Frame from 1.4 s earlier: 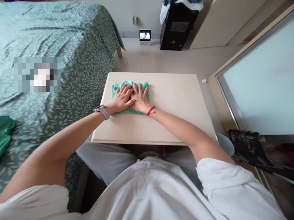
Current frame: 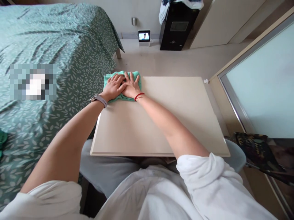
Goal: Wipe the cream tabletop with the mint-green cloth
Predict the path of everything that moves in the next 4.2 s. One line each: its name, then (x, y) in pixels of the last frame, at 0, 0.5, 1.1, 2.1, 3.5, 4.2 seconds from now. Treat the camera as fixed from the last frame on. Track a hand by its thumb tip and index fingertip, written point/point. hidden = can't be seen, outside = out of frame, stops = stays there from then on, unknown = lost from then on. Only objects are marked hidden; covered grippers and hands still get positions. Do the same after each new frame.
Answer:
mint-green cloth: (122, 87) (121, 124) (115, 99) (109, 121) (128, 89) (146, 136)
left hand: (126, 84)/(127, 79) (126, 127)/(124, 116) (116, 94)/(115, 90) (110, 121)/(106, 109) (134, 87)/(132, 80) (158, 145)/(151, 127)
right hand: (119, 87)/(119, 77) (119, 128)/(115, 115) (111, 97)/(106, 90) (103, 123)/(99, 114) (128, 89)/(125, 81) (145, 142)/(137, 125)

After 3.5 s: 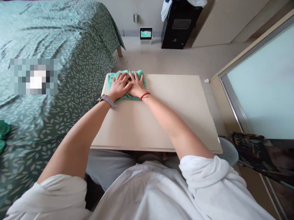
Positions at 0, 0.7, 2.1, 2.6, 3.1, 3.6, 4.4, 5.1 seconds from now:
mint-green cloth: (127, 86) (142, 131) (150, 112) (160, 125) (158, 85) (159, 94) (170, 116) (171, 84)
left hand: (132, 84)/(131, 77) (153, 141)/(148, 124) (158, 116)/(154, 103) (177, 138)/(165, 114) (166, 80)/(164, 75) (166, 93)/(163, 85) (182, 119)/(174, 107) (178, 81)/(175, 75)
right hand: (126, 86)/(124, 78) (141, 138)/(134, 121) (148, 115)/(145, 102) (156, 125)/(154, 112) (157, 82)/(154, 75) (157, 94)/(155, 84) (168, 117)/(164, 104) (169, 81)/(167, 74)

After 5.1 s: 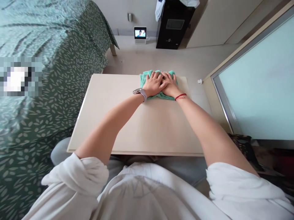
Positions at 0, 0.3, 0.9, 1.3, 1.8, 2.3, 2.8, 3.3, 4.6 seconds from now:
mint-green cloth: (159, 85) (160, 96) (167, 135) (171, 100) (172, 85) (180, 118) (173, 136) (167, 91) (145, 133)
left hand: (165, 82)/(163, 76) (167, 97)/(164, 88) (182, 151)/(173, 130) (180, 100)/(176, 90) (182, 82)/(180, 76) (194, 124)/(195, 112) (183, 150)/(179, 131) (173, 89)/(171, 83) (155, 142)/(149, 125)
right hand: (156, 82)/(155, 75) (157, 97)/(156, 85) (167, 139)/(164, 122) (169, 100)/(166, 86) (171, 83)/(170, 75) (183, 117)/(185, 104) (171, 138)/(171, 122) (163, 90)/(162, 81) (141, 135)/(139, 119)

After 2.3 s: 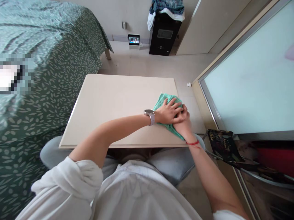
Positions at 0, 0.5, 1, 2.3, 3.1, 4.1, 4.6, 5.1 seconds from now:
mint-green cloth: (170, 115) (164, 130) (157, 91) (138, 129) (135, 85) (121, 126) (122, 89) (121, 90)
left hand: (182, 119)/(182, 109) (172, 143)/(169, 127) (162, 89)/(161, 84) (146, 136)/(141, 122) (139, 81)/(140, 76) (128, 126)/(126, 116) (126, 87)/(127, 83) (125, 88)/(126, 84)
right hand: (172, 114)/(173, 103) (161, 133)/(161, 118) (154, 90)/(153, 82) (134, 132)/(132, 117) (134, 82)/(133, 76) (117, 125)/(116, 111) (118, 88)/(120, 78) (118, 89)/(119, 80)

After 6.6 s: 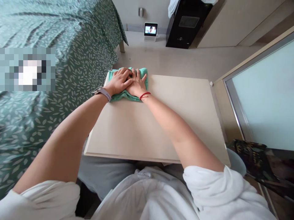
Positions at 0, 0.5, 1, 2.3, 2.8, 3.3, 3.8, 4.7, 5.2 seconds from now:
mint-green cloth: (128, 84) (129, 88) (117, 136) (120, 82) (112, 112) (121, 134) (133, 86) (143, 114) (156, 134)
left hand: (133, 79)/(133, 75) (134, 85)/(134, 80) (121, 141)/(122, 127) (122, 76)/(123, 72) (114, 109)/(113, 99) (131, 134)/(124, 121) (140, 81)/(139, 77) (152, 116)/(148, 104) (169, 140)/(162, 123)
right hand: (125, 80)/(125, 73) (127, 87)/(125, 79) (114, 139)/(107, 124) (116, 78)/(115, 72) (106, 110)/(103, 99) (119, 136)/(113, 121) (133, 84)/(131, 76) (141, 115)/(140, 101) (153, 135)/(151, 118)

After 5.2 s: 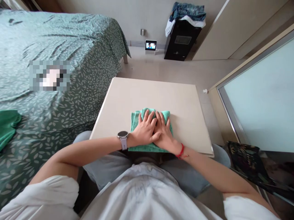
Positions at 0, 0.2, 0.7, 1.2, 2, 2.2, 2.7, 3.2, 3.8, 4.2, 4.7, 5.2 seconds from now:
mint-green cloth: (151, 130) (153, 109) (154, 89) (155, 107) (164, 107) (165, 94) (165, 92) (171, 131) (178, 103) (178, 91) (185, 118) (191, 139)
left hand: (161, 134)/(156, 121) (161, 109)/(158, 101) (159, 84)/(158, 81) (161, 107)/(160, 99) (173, 107)/(168, 99) (173, 92)/(170, 87) (172, 91)/(170, 84) (181, 137)/(175, 121) (188, 101)/(183, 94) (185, 88)/(184, 83) (195, 123)/(192, 110) (209, 150)/(204, 134)
right hand: (148, 130)/(147, 116) (151, 109)/(149, 98) (154, 85)/(151, 81) (154, 107)/(152, 97) (163, 106)/(160, 96) (164, 92)/(162, 84) (164, 90)/(163, 83) (170, 131)/(166, 116) (177, 101)/(174, 91) (178, 86)/(174, 83) (183, 117)/(183, 106) (193, 138)/(194, 123)

